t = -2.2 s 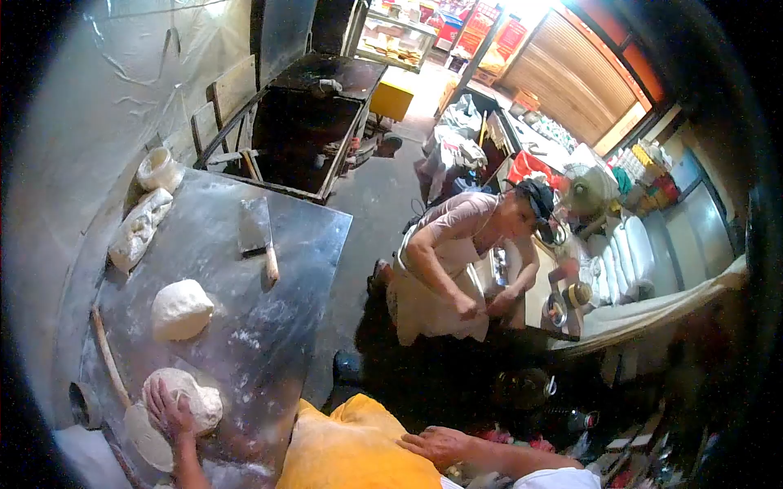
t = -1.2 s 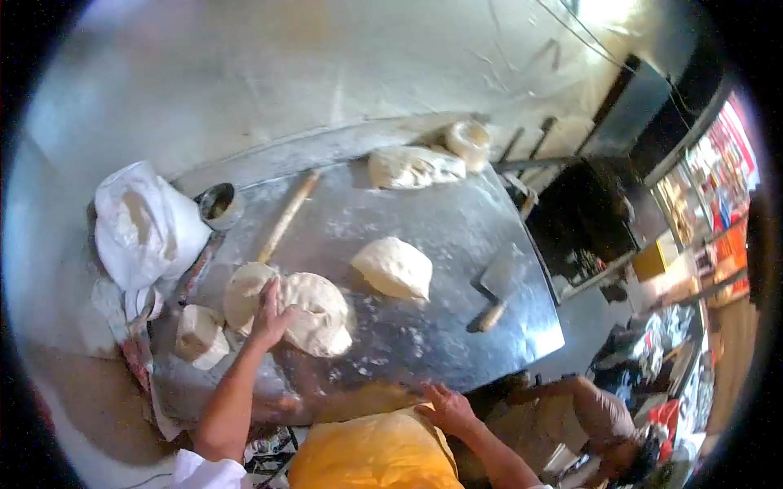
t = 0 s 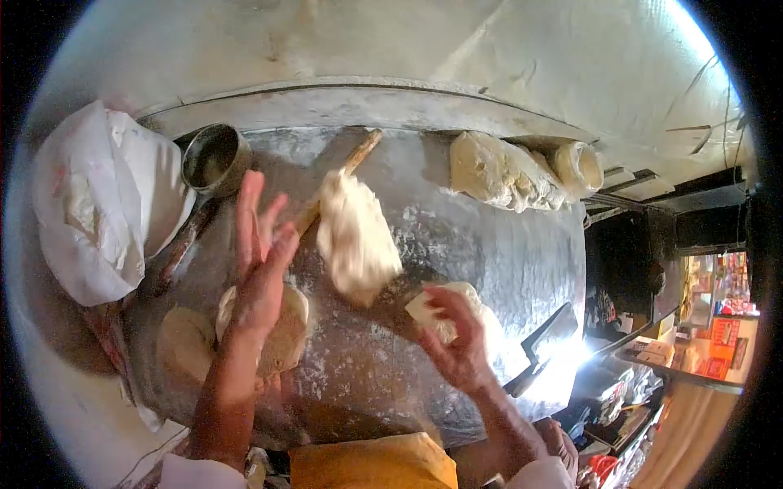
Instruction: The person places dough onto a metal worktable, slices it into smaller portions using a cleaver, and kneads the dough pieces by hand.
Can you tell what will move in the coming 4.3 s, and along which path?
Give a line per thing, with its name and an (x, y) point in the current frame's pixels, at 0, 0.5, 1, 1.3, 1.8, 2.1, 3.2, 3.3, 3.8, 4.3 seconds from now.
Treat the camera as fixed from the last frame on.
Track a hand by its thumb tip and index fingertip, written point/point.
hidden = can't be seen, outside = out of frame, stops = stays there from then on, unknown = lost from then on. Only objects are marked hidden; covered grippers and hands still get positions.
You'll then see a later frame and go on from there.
large round dough slab: (357, 238) (413, 186) stops
smooth dough piece: (458, 318) (447, 315) (450, 314) (437, 317) (417, 363) (415, 362) (408, 357) (397, 370) (411, 364) (407, 342)
flat creased dough piece: (269, 328) (269, 328) (269, 333) (219, 319) (221, 307) stops
wooden rolling pin: (328, 189) (310, 176) (293, 195) stops
cleaver with wooden handle: (544, 346) (544, 346) (544, 346) (544, 346) (544, 346) (550, 335) (562, 289) stops
left hand: (298, 236)/(264, 188) (264, 221)/(262, 193) (293, 312)/(273, 293) (214, 303)/(201, 286) (394, 363)/(389, 339) (401, 373)/(385, 345) (376, 365)/(385, 345) (368, 376)/(375, 361) (423, 361)/(417, 340) (405, 291)/(400, 290)
right hand: (420, 329)/(433, 289) (443, 342)/(473, 291) (453, 317)/(473, 276) (439, 346)/(459, 305) (475, 411)/(497, 389) (512, 376)/(527, 364) (448, 359)/(459, 348) (439, 371)/(452, 353) (429, 352)/(440, 335) (430, 307)/(439, 299)

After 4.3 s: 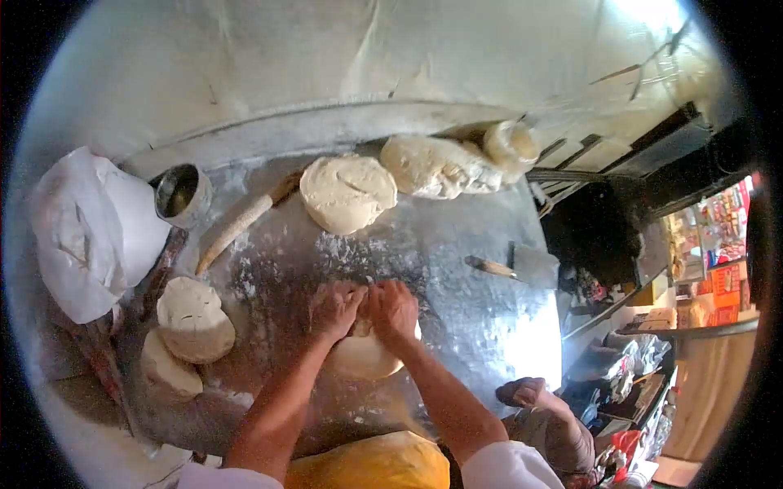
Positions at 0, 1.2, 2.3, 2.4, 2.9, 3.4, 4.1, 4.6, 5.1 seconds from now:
smooth dough piece: (367, 339) (364, 370) (347, 294) (348, 288) (348, 321) (346, 303) (340, 323) (357, 355) (353, 359)
left hand: (352, 287)/(350, 289) (373, 376)/(365, 354) (360, 278)/(356, 258) (358, 260)/(352, 243) (358, 334)/(355, 310) (348, 261)/(336, 246) (308, 288)/(291, 266) (375, 308)/(368, 287) (353, 279)/(350, 268)
right hand: (373, 295)/(382, 287) (377, 384)/(374, 355) (358, 292)/(361, 268) (356, 272)/(360, 248) (358, 334)/(356, 311) (345, 313)/(357, 273) (339, 343)/(352, 309) (359, 315)/(378, 286) (362, 317)/(379, 289)

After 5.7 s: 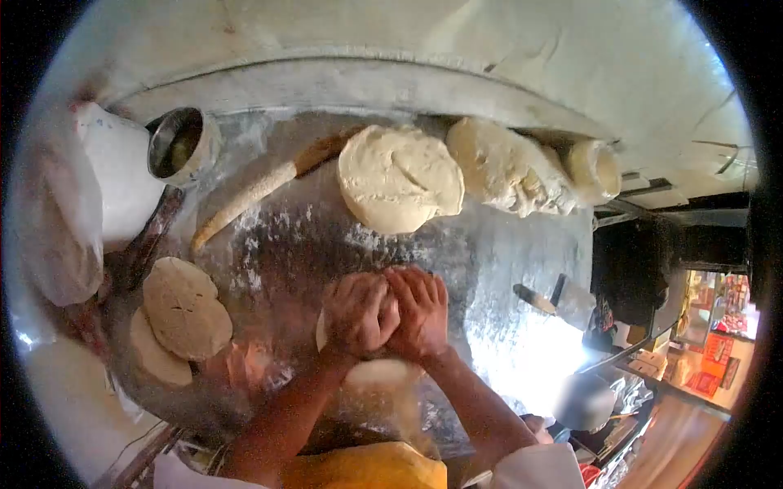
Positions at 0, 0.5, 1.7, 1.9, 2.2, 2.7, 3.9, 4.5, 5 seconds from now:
smooth dough piece: (373, 339) (394, 390) (374, 314) (378, 304) (374, 366) (372, 301) (369, 399) (369, 367) (352, 359)
left hand: (390, 307)/(381, 287) (358, 376)/(358, 352) (382, 286)/(381, 260) (393, 260)/(380, 248) (396, 385)/(393, 357) (397, 299)/(391, 265) (404, 363)/(385, 325) (392, 296)/(385, 287) (389, 364)/(386, 338)
right hand: (386, 310)/(391, 273) (369, 416)/(371, 388) (385, 292)/(392, 261) (379, 280)/(394, 241) (383, 388)/(393, 356) (388, 296)/(403, 260) (413, 387)/(424, 361) (383, 321)/(415, 281) (385, 357)/(390, 322)

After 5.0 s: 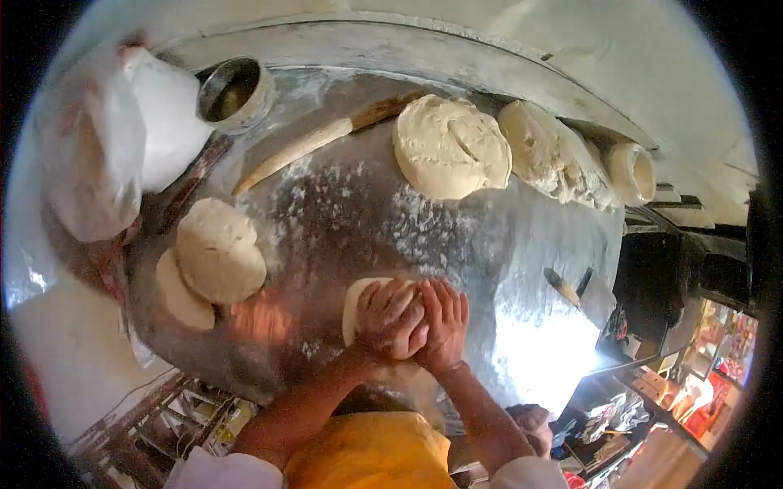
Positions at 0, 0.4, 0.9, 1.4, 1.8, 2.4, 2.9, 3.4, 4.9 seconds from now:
smooth dough piece: (385, 315) (393, 289) (391, 301) (391, 312) (399, 290) (392, 307) (402, 260) (344, 305) (495, 268)
left hand: (420, 325)/(422, 298) (442, 282)/(422, 259) (414, 297)/(414, 264) (430, 314)/(418, 285) (415, 295)/(421, 264) (407, 350)/(404, 319) (422, 244)/(423, 220) (337, 337)/(335, 292) (212, 226)/(194, 211)
right hand: (417, 318)/(428, 283) (404, 317)/(434, 275) (412, 299)/(419, 270) (396, 348)/(430, 301) (411, 293)/(422, 265) (397, 349)/(408, 322) (411, 260)/(432, 227) (360, 366)/(390, 347) (384, 379)/(397, 357)

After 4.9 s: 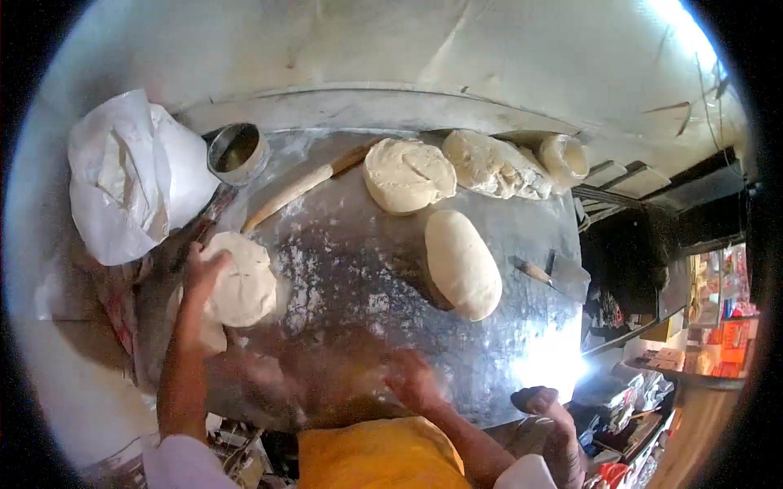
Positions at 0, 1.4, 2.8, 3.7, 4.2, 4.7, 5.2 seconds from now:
flat creased dough piece: (240, 279) (370, 324) (357, 301) (352, 290) (337, 315) (326, 297) (356, 334)
left hand: (225, 257)/(208, 246) (377, 266)/(370, 270) (370, 296)/(363, 275) (372, 282)/(368, 263) (346, 316)/(320, 279) (333, 301)/(316, 263) (387, 313)/(365, 272)
right hand: (387, 371)/(395, 352) (391, 295)/(398, 282) (370, 297)/(375, 271) (370, 284)/(379, 257) (358, 347)/(369, 295) (336, 327)/(356, 283) (387, 322)/(399, 306)

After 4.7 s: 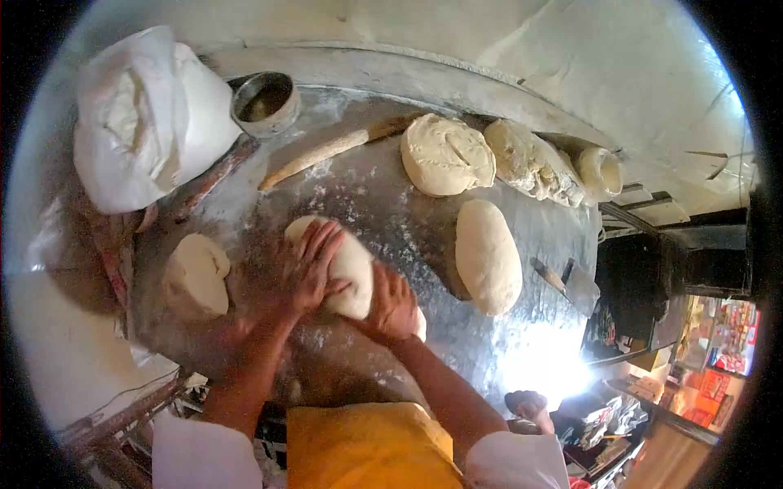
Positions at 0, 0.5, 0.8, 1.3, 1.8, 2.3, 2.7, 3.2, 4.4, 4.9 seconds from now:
flat creased dough piece: (344, 271) (371, 316) (365, 287) (368, 334) (373, 276) (366, 319) (369, 246) (364, 302) (366, 233) (348, 266)
left hand: (352, 277)/(339, 234) (407, 298)/(392, 252) (393, 237)/(386, 202) (373, 271)/(375, 259) (395, 242)/(393, 222) (386, 311)/(379, 288) (366, 212)/(367, 190) (383, 290)/(377, 267) (373, 249)/(365, 224) (371, 249)/(360, 232)
right hand: (351, 305)/(379, 262) (405, 307)/(419, 291) (371, 239)/(399, 217) (380, 317)/(410, 269) (388, 245)/(398, 209) (382, 329)/(392, 289) (373, 229)/(384, 204) (373, 325)/(386, 287) (371, 251)/(379, 223) (359, 296)/(377, 245)

